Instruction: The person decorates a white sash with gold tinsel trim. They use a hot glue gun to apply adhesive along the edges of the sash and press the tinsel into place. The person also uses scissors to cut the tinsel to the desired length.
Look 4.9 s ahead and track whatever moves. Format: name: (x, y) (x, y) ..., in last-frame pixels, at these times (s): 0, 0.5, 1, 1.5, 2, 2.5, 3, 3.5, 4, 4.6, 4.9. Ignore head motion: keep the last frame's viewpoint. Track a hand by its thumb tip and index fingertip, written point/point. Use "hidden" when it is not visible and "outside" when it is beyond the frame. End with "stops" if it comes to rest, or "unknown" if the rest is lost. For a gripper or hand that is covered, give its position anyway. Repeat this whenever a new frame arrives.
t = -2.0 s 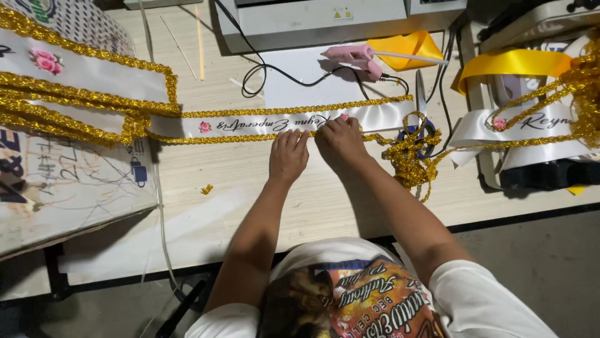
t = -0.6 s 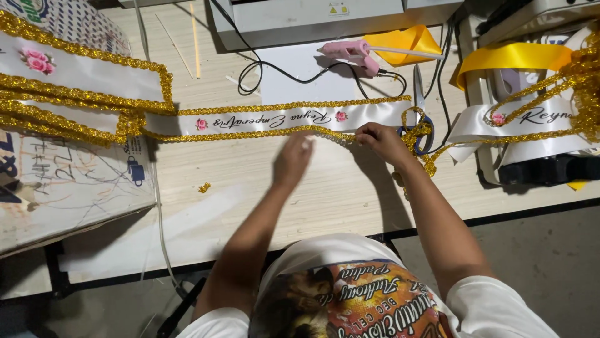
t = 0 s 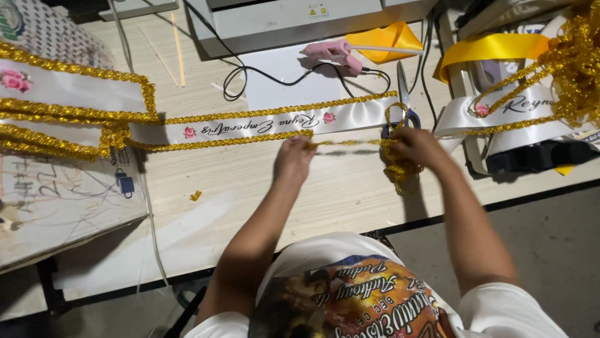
gold tinsel trim strand: (399, 160) (430, 168) (387, 168) (387, 171) (384, 165) (397, 166) (399, 160) (397, 167) stops
pink hot glue gun: (335, 54) (335, 54) (335, 54) (335, 54) (323, 57) (345, 33) (327, 110) (318, 106) (316, 105) (316, 105) (323, 105)
blue-handled scissors: (406, 107) (406, 107) (404, 103) (395, 88) (398, 92) stops
left hand: (305, 138)/(302, 137) (284, 140)/(280, 139) (293, 143)/(289, 141) (289, 152)/(295, 149) (303, 147)/(294, 148) (299, 147)/(294, 140) (285, 136)/(284, 132) (295, 135)/(285, 135) stops
right hand: (394, 147)/(394, 136) (462, 168)/(463, 160) (394, 129)/(410, 119) (402, 96)/(413, 93) (331, 70)/(335, 61) (346, 54)/(348, 46) (336, 117)/(335, 114) (326, 114)/(326, 110) (325, 112)/(326, 110) (323, 113)/(327, 112) (332, 113)/(337, 112)

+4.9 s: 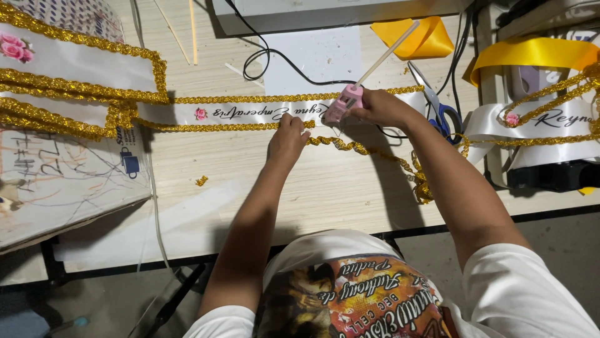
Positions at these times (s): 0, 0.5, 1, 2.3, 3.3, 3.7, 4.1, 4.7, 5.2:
gold tinsel trim strand: (418, 178) (427, 181) (432, 180) (439, 170) stops
pink hot glue gun: (344, 103) (363, 103) (378, 104) (434, 38) (368, 50) stops
left hand: (309, 134)/(300, 129) (309, 134)/(300, 130) (308, 135)/(299, 130) (307, 141)/(297, 134) (305, 148)/(300, 139) (304, 153)/(302, 137) (304, 154)/(302, 137) (317, 145)/(313, 137) (307, 137)/(309, 129)
right hand: (353, 113)/(357, 111) (372, 112)/(375, 110) (386, 113)/(393, 113) (437, 55)/(436, 36) (378, 141)/(377, 132) (375, 148)/(368, 130) (353, 145)/(353, 144) (308, 160)/(314, 149) (318, 156)/(317, 154)

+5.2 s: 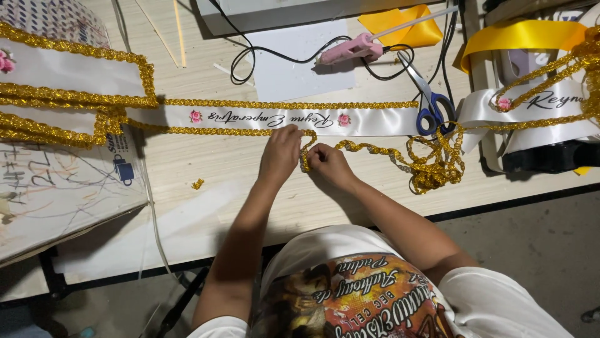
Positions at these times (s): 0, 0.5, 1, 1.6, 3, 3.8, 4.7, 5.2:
left hand: (299, 141)/(300, 132) (296, 147)/(304, 132) (298, 146)/(305, 133) (298, 147)/(304, 134) (309, 151)/(323, 131) stops
right hand: (311, 158)/(311, 157) (330, 163)/(332, 157) (352, 150)/(357, 145) (366, 135)/(370, 133) (363, 134)/(369, 132) (370, 136)/(374, 132) (354, 145)/(354, 131) (353, 145)/(352, 132)

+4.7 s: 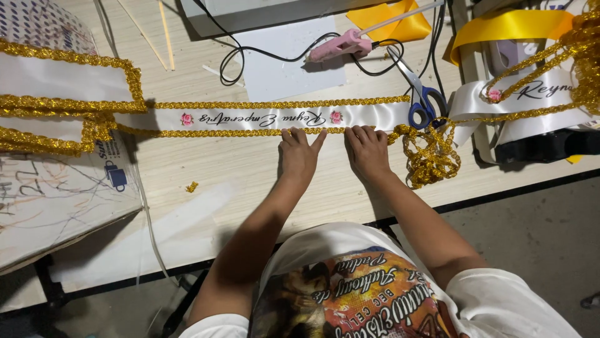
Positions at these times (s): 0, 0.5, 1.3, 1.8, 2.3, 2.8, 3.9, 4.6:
left hand: (306, 148)/(323, 129) (307, 149)/(320, 127) (306, 148)/(319, 129) (306, 149)/(319, 129) (307, 148)/(320, 129) (306, 150)/(320, 130) (308, 154)/(322, 132) (324, 157)/(326, 131)
right hand: (350, 142)/(349, 127) (348, 141)/(347, 128) (350, 140)/(351, 127) (369, 130)/(369, 124) (346, 143)/(350, 141) stops

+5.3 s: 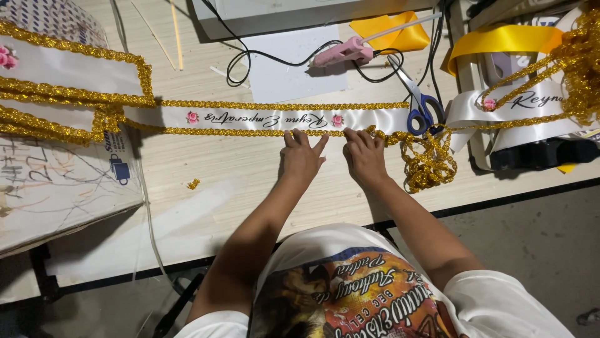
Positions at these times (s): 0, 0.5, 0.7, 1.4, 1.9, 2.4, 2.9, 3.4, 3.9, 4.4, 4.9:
white printed satin sash: (270, 119) (269, 120) (269, 119) (270, 119) (273, 123) (270, 123) (242, 122) (243, 117) (247, 115) stops
left hand: (324, 158)/(326, 134) (323, 158)/(324, 135) (323, 158)/(325, 135) (310, 153)/(304, 145) (193, 147)/(195, 146) (164, 130)/(158, 134) (133, 125)/(121, 120) (312, 160)/(315, 145) (314, 151)/(317, 136) stops
right hand: (346, 149)/(349, 145) (362, 147)/(365, 146) (336, 156)/(338, 148) (335, 154)/(337, 149) (339, 152)/(339, 144) (350, 155)/(354, 150) (351, 146)/(355, 142) (346, 137)/(350, 134) (359, 135)/(357, 127) (349, 133)/(351, 131) (347, 142)/(345, 133)

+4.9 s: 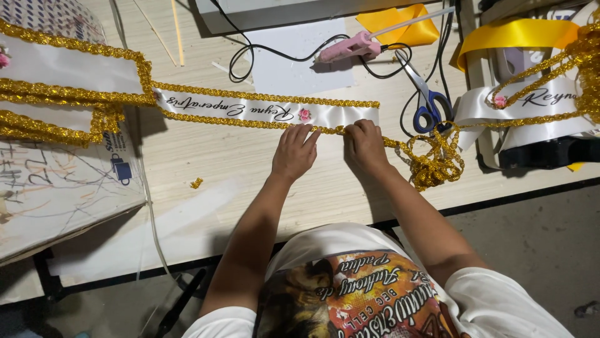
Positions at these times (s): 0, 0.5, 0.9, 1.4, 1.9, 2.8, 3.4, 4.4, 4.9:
gold tinsel trim strand: (435, 159) (438, 157) (440, 157) (439, 162) (440, 159) (451, 158) (447, 162) (452, 158) (451, 158)
left hand: (314, 145)/(317, 130) (312, 145)/(317, 129) (312, 144)/(316, 129) (312, 146)/(317, 130) (311, 146)/(317, 130) (310, 144)/(316, 128) (313, 139)/(316, 130) (350, 137)/(350, 132) (349, 139)/(348, 135)
right hand: (348, 137)/(347, 128) (371, 136)/(369, 138) (387, 142)/(383, 145) (334, 136)/(334, 128) (338, 144)/(344, 140) (409, 132)/(407, 139) (367, 129)/(366, 126) (370, 143)/(367, 132) (385, 138)/(382, 141)

